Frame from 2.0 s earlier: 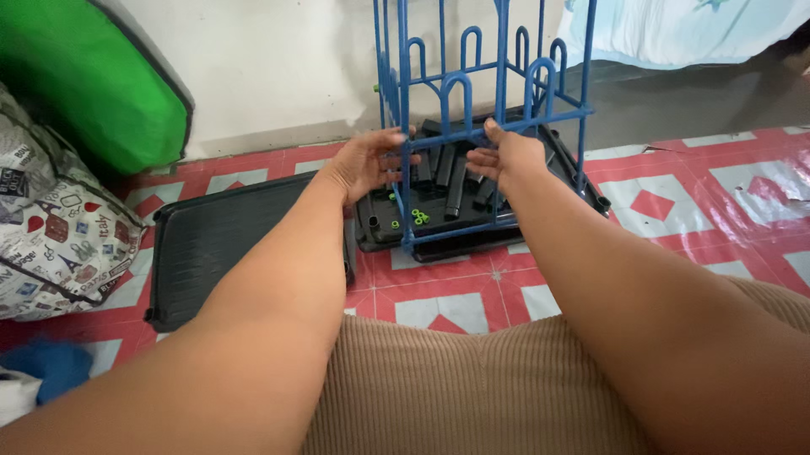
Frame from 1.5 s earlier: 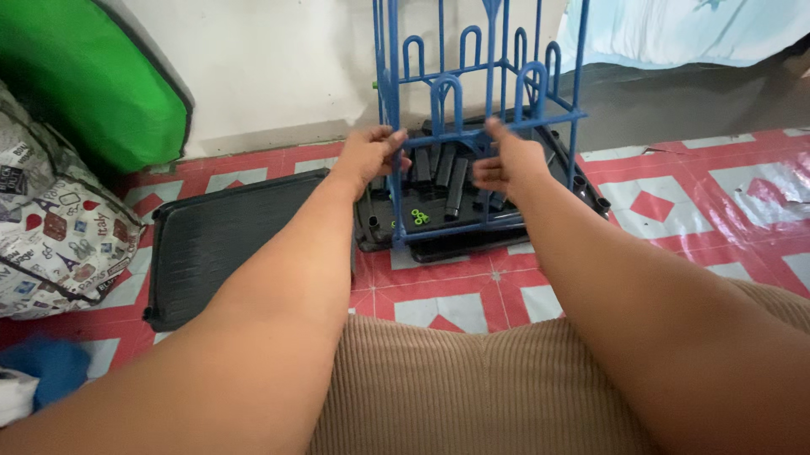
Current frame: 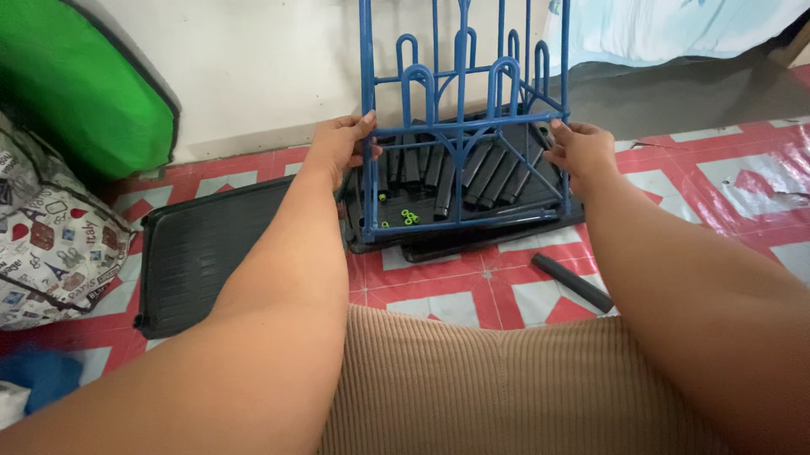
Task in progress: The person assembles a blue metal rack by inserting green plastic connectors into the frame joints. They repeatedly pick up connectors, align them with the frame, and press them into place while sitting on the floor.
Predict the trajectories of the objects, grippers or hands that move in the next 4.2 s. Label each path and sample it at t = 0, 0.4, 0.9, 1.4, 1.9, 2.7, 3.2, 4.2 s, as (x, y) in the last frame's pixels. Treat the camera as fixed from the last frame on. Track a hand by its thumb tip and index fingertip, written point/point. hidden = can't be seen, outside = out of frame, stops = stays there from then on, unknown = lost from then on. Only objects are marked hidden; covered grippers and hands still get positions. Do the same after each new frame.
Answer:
blue rack frame: (462, 114) (460, 113) (451, 108) (445, 110) (450, 110) (457, 113) (453, 112) (433, 117)
left hand: (372, 115)/(375, 128) (371, 116)/(375, 129) (357, 117)/(364, 129) (350, 120)/(359, 131) (359, 118)/(367, 126) (349, 110)/(369, 129) (360, 115)/(365, 133) (342, 128)/(353, 139)
right hand: (558, 125)/(559, 131) (557, 120)/(553, 131) (549, 109)/(547, 115) (544, 112)/(543, 113) (542, 124)/(547, 122) (558, 124)/(558, 123) (550, 127)/(553, 122) (527, 140)/(523, 147)

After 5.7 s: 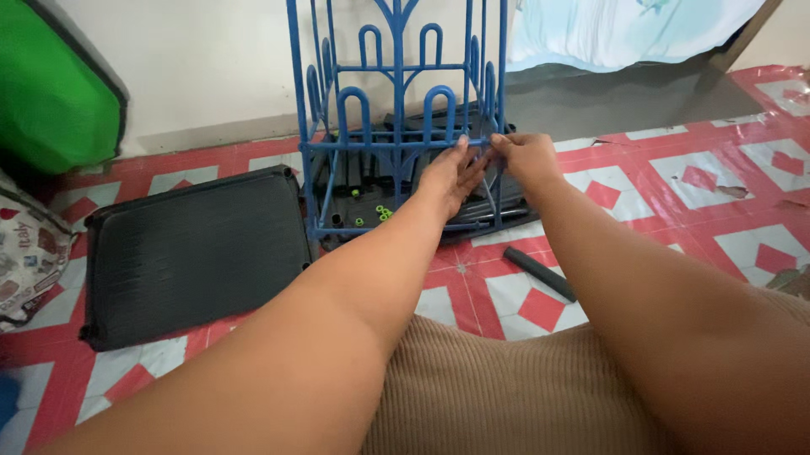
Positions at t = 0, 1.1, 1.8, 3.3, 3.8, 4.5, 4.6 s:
blue rack frame: (400, 116) (392, 111) (382, 113) (429, 92) (429, 95) (425, 103) (426, 104)
left hand: (462, 142)/(468, 145) (459, 124)/(459, 129) (460, 127)/(467, 132) (352, 116)/(344, 120) (319, 91)/(339, 98) stops
right hand: (493, 138)/(491, 151) (487, 146)/(478, 147) (481, 144)/(477, 150) (513, 178)/(526, 176) (514, 183)/(525, 180) (508, 177)/(519, 180) (509, 176)/(520, 178)

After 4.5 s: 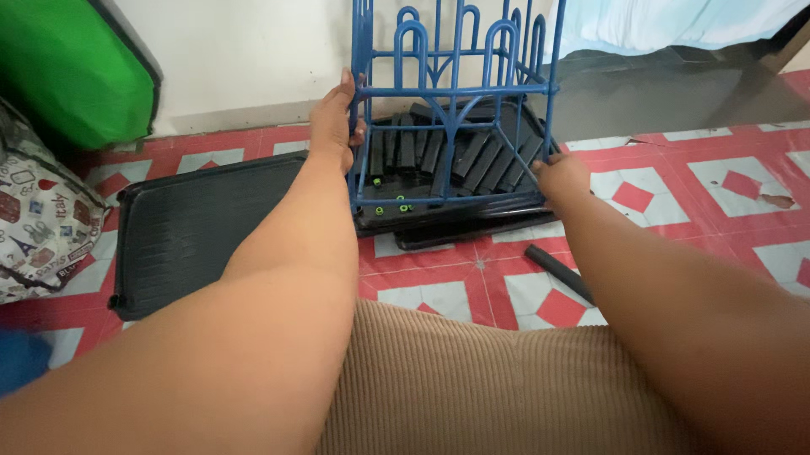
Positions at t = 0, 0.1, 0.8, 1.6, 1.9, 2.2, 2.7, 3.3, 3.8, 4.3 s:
blue rack frame: (452, 86) (453, 87) (455, 83) (452, 74) (450, 72) (453, 81) (469, 80) (465, 71) (468, 68) (468, 59)
left hand: (346, 68)/(365, 82) (347, 68)/(367, 82) (350, 61)/(360, 72) (345, 56)/(362, 68) (344, 58)/(361, 71) (346, 61)/(363, 78) (371, 71)/(380, 91) (371, 169)/(384, 190) (372, 175)/(383, 177) (379, 165)/(385, 170)
right hand: (533, 167)/(544, 169) (534, 166)/(545, 168) (549, 190)/(542, 181) (540, 193)/(536, 184) (538, 191)/(535, 185) (543, 193)/(538, 187) (505, 188)/(495, 191) (493, 173)/(485, 178) (452, 178)/(444, 185) (458, 167)/(451, 172)

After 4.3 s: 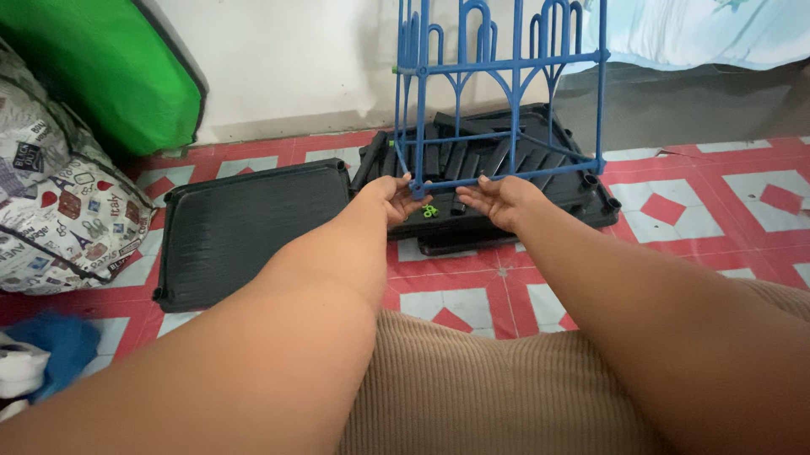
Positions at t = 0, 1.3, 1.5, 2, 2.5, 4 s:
blue rack frame: (496, 71) (497, 88) (499, 95) (489, 121) (495, 123) (504, 84)
left hand: (406, 173)/(411, 178) (404, 179)/(423, 192) (403, 179)/(421, 194) (398, 171)/(421, 190) (398, 175)/(418, 195) (420, 185)/(428, 191)
right hand: (483, 176)/(476, 181) (464, 211)/(459, 204) (454, 216)/(449, 212) (439, 233)/(428, 229) (440, 231)/(435, 229) (440, 227)/(440, 230)

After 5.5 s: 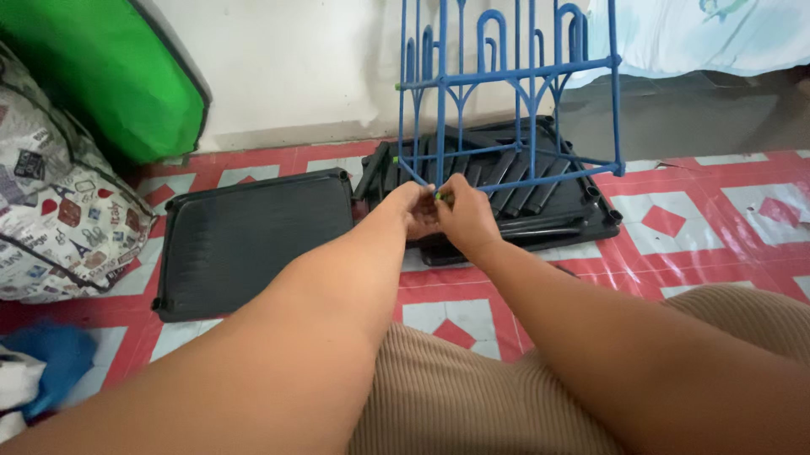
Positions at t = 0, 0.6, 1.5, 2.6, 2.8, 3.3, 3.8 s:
left hand: (432, 185)/(444, 191) (439, 193)/(441, 197) (436, 190)/(440, 198) (435, 192)/(441, 199) (439, 187)/(446, 196) (455, 180)/(443, 201) (457, 181)/(447, 200)
right hand: (438, 202)/(445, 193) (439, 207)/(451, 203) (443, 200)/(452, 216) (439, 198)/(451, 209) (440, 192)/(450, 205) (435, 203)/(447, 209) (441, 202)/(450, 214)

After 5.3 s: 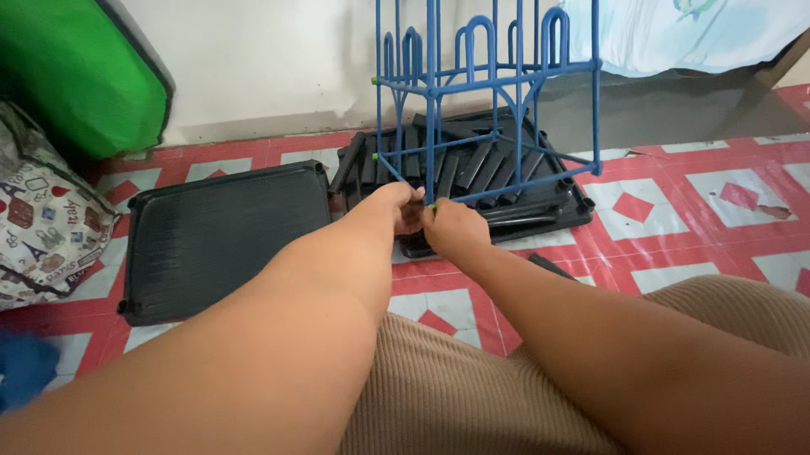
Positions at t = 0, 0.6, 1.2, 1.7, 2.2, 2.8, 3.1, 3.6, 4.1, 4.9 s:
left hand: (422, 191)/(426, 196) (425, 191)/(425, 197) (419, 189)/(419, 194) (424, 189)/(425, 199) (421, 189)/(424, 193) (419, 189)/(425, 195) (418, 188)/(422, 193) (420, 186)/(423, 195) (416, 187)/(419, 195) (428, 155)/(422, 158)
right hand: (429, 208)/(440, 218) (438, 201)/(426, 214) (425, 205)/(432, 215) (441, 209)/(436, 211) (429, 206)/(440, 211) (436, 201)/(429, 215) (427, 208)/(438, 213) (423, 202)/(426, 220) (423, 199)/(424, 216) (423, 194)/(433, 203)

